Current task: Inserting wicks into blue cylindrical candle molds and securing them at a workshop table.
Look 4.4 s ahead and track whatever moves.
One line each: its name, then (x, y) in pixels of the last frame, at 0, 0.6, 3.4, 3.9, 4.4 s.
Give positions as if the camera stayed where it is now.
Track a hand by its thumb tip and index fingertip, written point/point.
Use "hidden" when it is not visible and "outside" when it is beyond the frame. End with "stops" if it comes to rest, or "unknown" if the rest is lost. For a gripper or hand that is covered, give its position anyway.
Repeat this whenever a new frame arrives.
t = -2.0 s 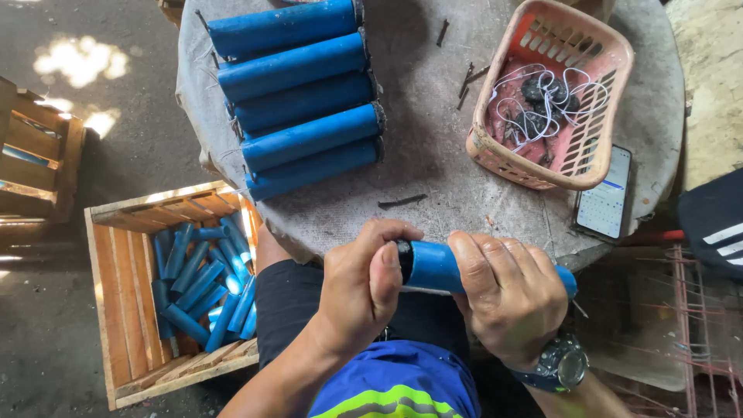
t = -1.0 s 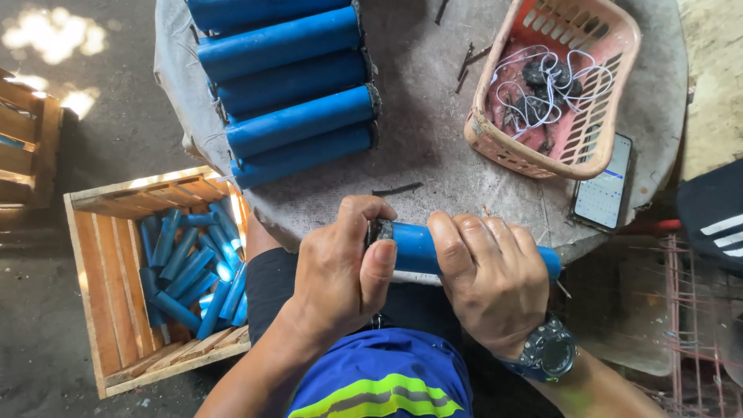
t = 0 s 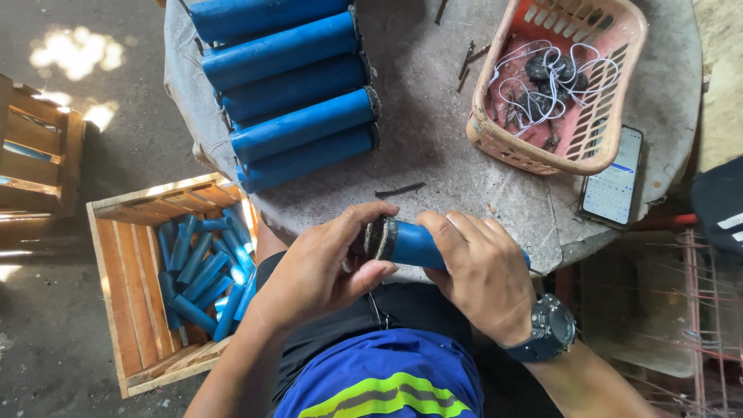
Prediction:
blue cylindrical candle mold: (457, 251) (387, 209) hidden (280, 86) (280, 86)
dark round mold cap: (382, 238) (374, 147) hidden (370, 51) (370, 51)
blue cylindrical candle mold: hidden hidden hidden (112, 234) (218, 203)
left hand: (392, 268)/(391, 211) (390, 245)/(377, 202) (223, 272)/(213, 270) (97, 231)/(76, 213) (205, 216)/(189, 180)
right hand: (420, 254)/(420, 219) (421, 276)/(417, 173) unknown

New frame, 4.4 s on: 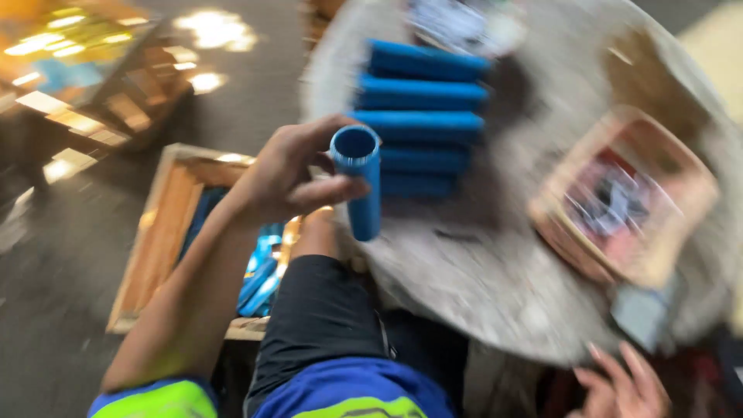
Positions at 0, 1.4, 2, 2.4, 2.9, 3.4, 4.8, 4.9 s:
blue cylindrical candle mold: (360, 182) (504, 252) stops
dark round cap with white wick: hidden hidden (703, 139) outside outside outside (569, 254) (561, 253)
left hand: (369, 185)/(362, 158) (444, 227)/(448, 202) (450, 225)/(448, 209) (464, 197)/(463, 187) outside outside (561, 290)/(586, 242) (552, 288)/(566, 238)
right hand: (599, 393)/(619, 351) (674, 152)/(661, 154) (734, 142)/(732, 133) outside outside (712, 334)/(650, 300) (486, 291)/(494, 292) (482, 287)/(489, 290)

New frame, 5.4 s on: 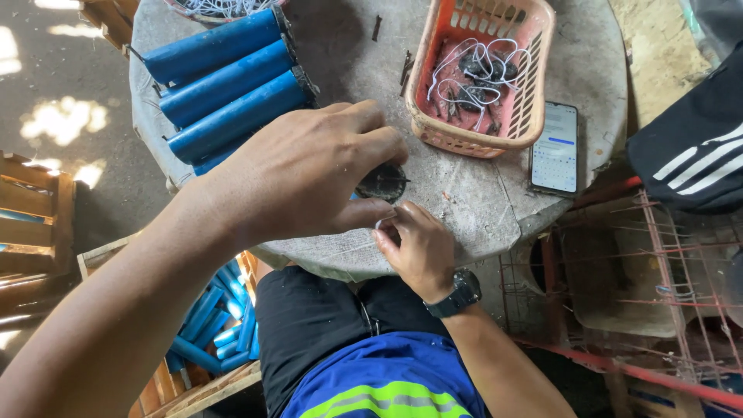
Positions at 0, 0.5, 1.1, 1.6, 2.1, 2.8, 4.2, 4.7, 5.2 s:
dark round cap with white wick: (381, 182) (365, 67) (321, 95) (321, 137) (291, 142) (284, 150) (298, 166) (310, 172) (325, 166)
left hand: (395, 213)/(395, 162) (393, 131)/(394, 26) (349, 140)/(328, 67) (341, 183)/(327, 119) (311, 186)/(315, 108) (307, 201)/(299, 128) (318, 206)/(330, 154) (322, 209)/(332, 174) (333, 199)/(349, 154)
right hand: (379, 230)/(387, 228) (425, 178)/(420, 170) (363, 213)/(387, 189) (367, 177)/(393, 172) (359, 168)/(361, 164) (368, 145)/(370, 143) (353, 174)/(370, 178) (343, 176)/(345, 133) (375, 162)/(384, 148)

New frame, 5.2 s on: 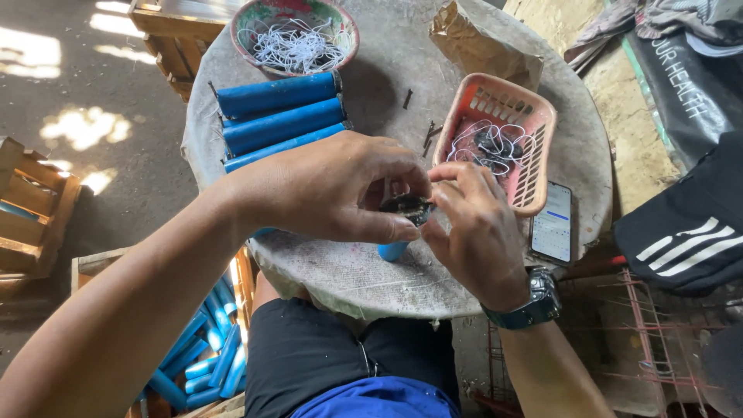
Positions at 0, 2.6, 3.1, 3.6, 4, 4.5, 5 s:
blue cylindrical candle mold: (397, 238) hidden (420, 242) (467, 224) (484, 221) (504, 218) (515, 212)
dark round cap with white wick: (405, 209) hidden hidden (464, 195) (451, 218) (517, 169) (574, 178)

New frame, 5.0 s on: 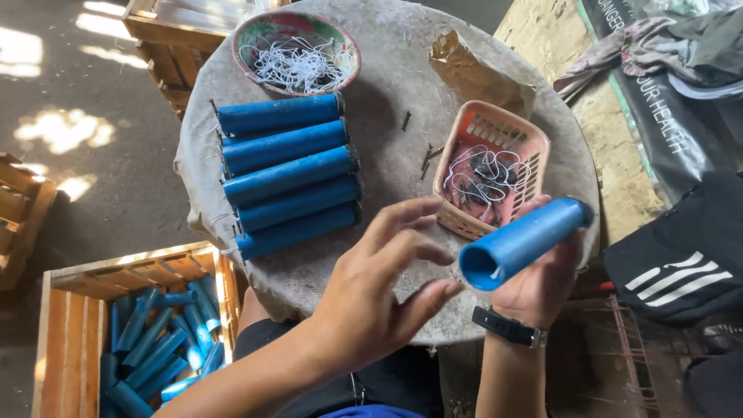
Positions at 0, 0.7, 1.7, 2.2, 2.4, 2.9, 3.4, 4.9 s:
blue cylindrical candle mold: (522, 242) (488, 243) (469, 303) (468, 285) (461, 285) (459, 285) (463, 282) (472, 277)
dark round cap with white wick: (582, 211) (540, 226) (469, 261) (429, 280) (423, 283) hidden hidden hidden
bent dark nail: hidden hidden hidden (384, 251) (381, 247) (459, 282) (466, 275) hidden
left hand: (461, 289)/(455, 260) (434, 252)/(433, 250) (482, 277)/(465, 268) (363, 251)/(365, 251) (358, 249)/(359, 251) (449, 280)/(430, 288) (450, 286)/(439, 301) (459, 289)/(450, 303)
right hand: (575, 226)/(561, 209) (532, 234)/(517, 213) (471, 281)/(482, 272) (498, 270)/(502, 274) (489, 269)/(495, 274) (484, 269)/(489, 269) (486, 269)/(492, 269) (493, 268)/(502, 270)

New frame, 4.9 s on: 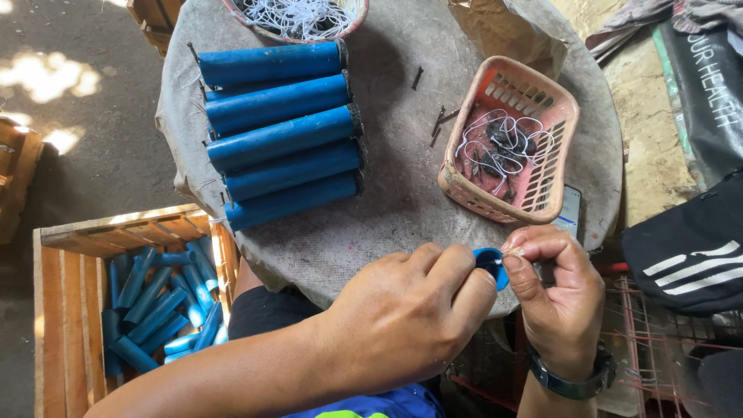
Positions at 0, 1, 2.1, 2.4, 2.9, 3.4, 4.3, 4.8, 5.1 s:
blue cylindrical candle mold: (485, 266) (482, 261) (489, 261) (491, 261) (494, 263) (496, 263) (495, 275) (463, 266) (470, 265)
left hand: (473, 286)/(462, 301) (463, 273)/(458, 281) (471, 279)/(464, 290) (473, 281)/(465, 292) (478, 285)/(468, 294) (480, 283)/(470, 293) (464, 267)/(455, 273) (457, 235)/(433, 263) (460, 253)/(423, 285)
right hand: (511, 258)/(521, 261) (507, 267)/(516, 268) (512, 260)/(523, 260) (513, 261)/(524, 260) (516, 264)/(528, 263) (517, 264)/(528, 263) (505, 260)/(515, 253) (497, 249)/(514, 243) (498, 248)/(516, 245)

